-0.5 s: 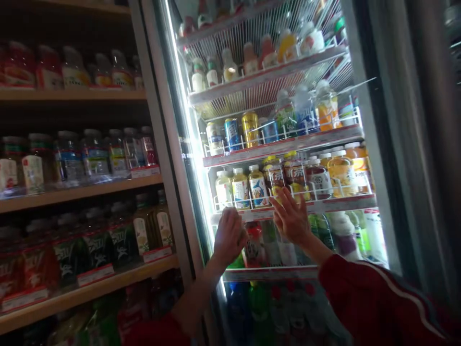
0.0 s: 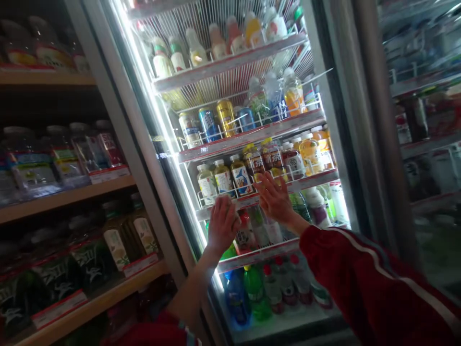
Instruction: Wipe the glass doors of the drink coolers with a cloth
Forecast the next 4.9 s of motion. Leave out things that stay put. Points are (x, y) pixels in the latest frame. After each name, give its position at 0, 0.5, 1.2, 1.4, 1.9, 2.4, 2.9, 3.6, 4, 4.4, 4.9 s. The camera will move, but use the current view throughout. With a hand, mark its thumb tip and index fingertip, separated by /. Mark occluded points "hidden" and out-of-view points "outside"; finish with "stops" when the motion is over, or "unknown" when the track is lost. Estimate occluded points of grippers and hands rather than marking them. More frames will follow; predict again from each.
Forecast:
crumpled beige cloth: (229, 213) (225, 206) (223, 206) (199, 205) (201, 206) (232, 202) (226, 196) (249, 196) (236, 217) (237, 220) (243, 226)
left hand: (233, 218)/(232, 203) (230, 212)/(230, 198) (230, 212)/(230, 198) (209, 208)/(201, 194) (214, 208)/(206, 194) (240, 209)/(233, 191) (215, 214)/(205, 199) (220, 213)/(213, 197) (222, 213)/(214, 199) (226, 219)/(219, 205) (226, 223)/(220, 208)
right hand: (260, 196)/(252, 184) (260, 196)/(251, 183) (261, 195)/(252, 183) (261, 196)/(252, 183) (261, 196)/(252, 183) (259, 196)/(251, 185) (219, 212)/(217, 200) (248, 208)/(242, 198) (238, 225)/(230, 217) (240, 226)/(233, 216) (246, 235)/(238, 224)

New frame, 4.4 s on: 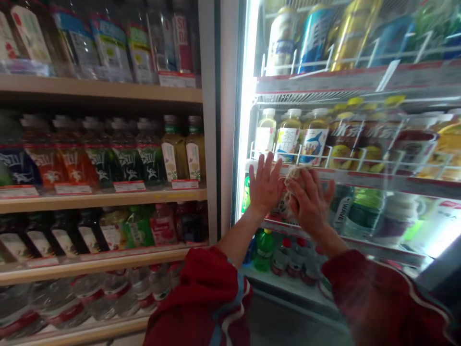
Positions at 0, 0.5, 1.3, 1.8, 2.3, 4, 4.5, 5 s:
crumpled beige cloth: (295, 185) (300, 194) (328, 190) (356, 192) (359, 196) (378, 149) (355, 136) (458, 126)
left hand: (283, 178)/(281, 160) (279, 183)/(280, 164) (277, 187)/(280, 169) (299, 197)/(309, 181) (302, 198)/(313, 181) unknown
right hand: (295, 193)/(292, 178) (298, 204)/(295, 190) (322, 203)/(324, 186) (342, 204)/(352, 185) (350, 209)/(358, 189) (359, 169)/(364, 148) (349, 154)/(348, 131) (440, 140)/outside

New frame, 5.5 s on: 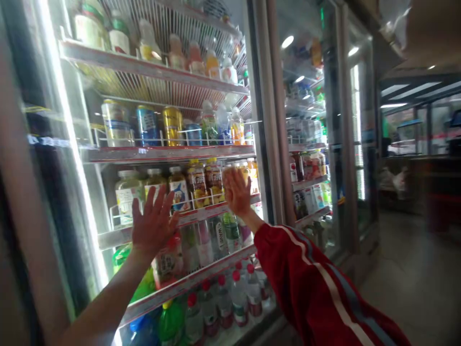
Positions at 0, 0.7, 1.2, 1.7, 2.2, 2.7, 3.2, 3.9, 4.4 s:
crumpled beige cloth: (230, 179) (262, 180) (243, 179) (223, 178) (215, 175) (208, 171) (187, 174) (90, 189) (143, 175)
left hand: (177, 211)/(174, 192) (198, 204)/(200, 185) (204, 204)/(206, 186) (181, 197)/(177, 178) (150, 204)/(145, 181) (128, 208)/(121, 186) (112, 214)/(105, 191) (53, 238)/(35, 208) (66, 235)/(53, 206)
right hand: (227, 188)/(224, 175) (257, 186)/(260, 173) (242, 188)/(240, 175) (221, 188)/(218, 174) (212, 185)/(210, 168) (204, 180)/(204, 161) (181, 181)/(179, 160) (91, 203)/(66, 184) (138, 192)/(131, 171)

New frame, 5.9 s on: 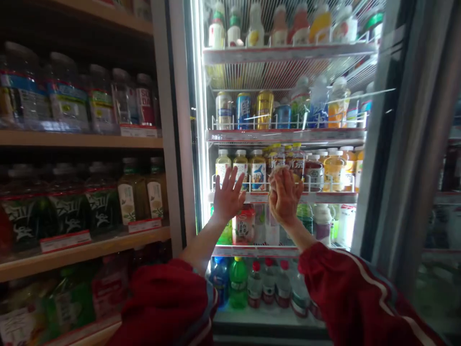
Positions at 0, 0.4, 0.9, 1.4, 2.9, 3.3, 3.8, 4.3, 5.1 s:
crumpled beige cloth: (278, 180) (273, 187) (280, 192) (259, 203) (228, 220) (225, 220) (225, 218) (224, 216) (232, 209)
left hand: (244, 191)/(244, 173) (244, 201)/(243, 184) (245, 208)/(243, 191) (257, 216)/(258, 197) (232, 236)/(235, 220) (234, 233)/(231, 215) (234, 233)/(230, 216) (232, 228)/(230, 210) (222, 248)/(216, 228)
right hand: (272, 190)/(275, 172) (270, 199)/(269, 183) (273, 206)/(274, 191) (258, 216)/(260, 196) (272, 212)/(272, 197) (272, 214)/(272, 198) (272, 214)/(272, 199) (273, 213)/(272, 195) (234, 227)/(229, 212)

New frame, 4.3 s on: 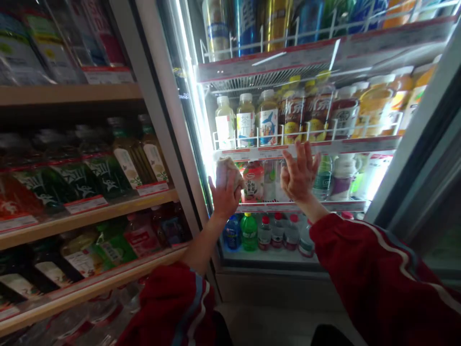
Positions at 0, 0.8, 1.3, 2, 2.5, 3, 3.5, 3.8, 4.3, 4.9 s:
crumpled beige cloth: (228, 175) (236, 167) (251, 176) (316, 163) (347, 163) (364, 165) (396, 164) (397, 173) (358, 182) (295, 183)
left hand: (238, 186)/(235, 168) (228, 205)/(221, 187) (255, 215)/(253, 196) (264, 217)/(263, 197) (287, 206)/(290, 185) (311, 198)/(317, 176) (325, 200)/(335, 179) (312, 206)/(320, 186) (272, 216)/(274, 196) (247, 233)/(243, 211)
right hand: (284, 168)/(283, 147) (240, 185)/(233, 171) (257, 184)/(246, 174) (304, 178)/(305, 161) (333, 176)/(340, 159) (352, 176)/(358, 158) (379, 175)/(386, 160) (374, 183)/(386, 169) (338, 192)/(348, 177) (289, 194)/(290, 177)

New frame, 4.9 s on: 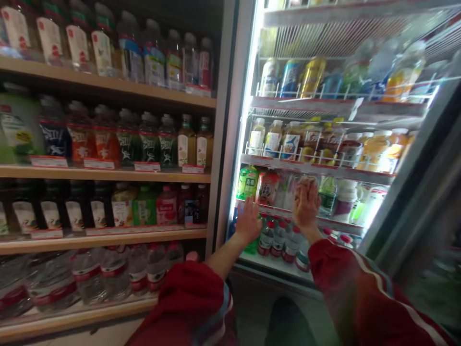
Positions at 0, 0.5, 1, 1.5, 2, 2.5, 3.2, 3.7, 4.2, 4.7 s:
crumpled beige cloth: (304, 190) (274, 190) (256, 218) (249, 220) (264, 172) (252, 179) (264, 192) (269, 195) (271, 202) (286, 210)
left hand: (258, 220)/(258, 202) (258, 210)/(256, 203) (259, 220)/(257, 223) (252, 227)/(248, 226) (228, 215)/(229, 206) (233, 217)/(236, 201) (246, 217)/(250, 202) (249, 218)/(254, 203) (256, 220)/(262, 206) (266, 227)/(272, 212)
right hand: (297, 198)/(301, 185) (274, 199)/(274, 185) (257, 228)/(258, 215) (248, 239)/(247, 220) (260, 187)/(254, 174) (251, 194)/(244, 183) (263, 208)/(256, 194) (264, 212)/(262, 197) (272, 218)/(264, 205) (287, 225)/(280, 211)

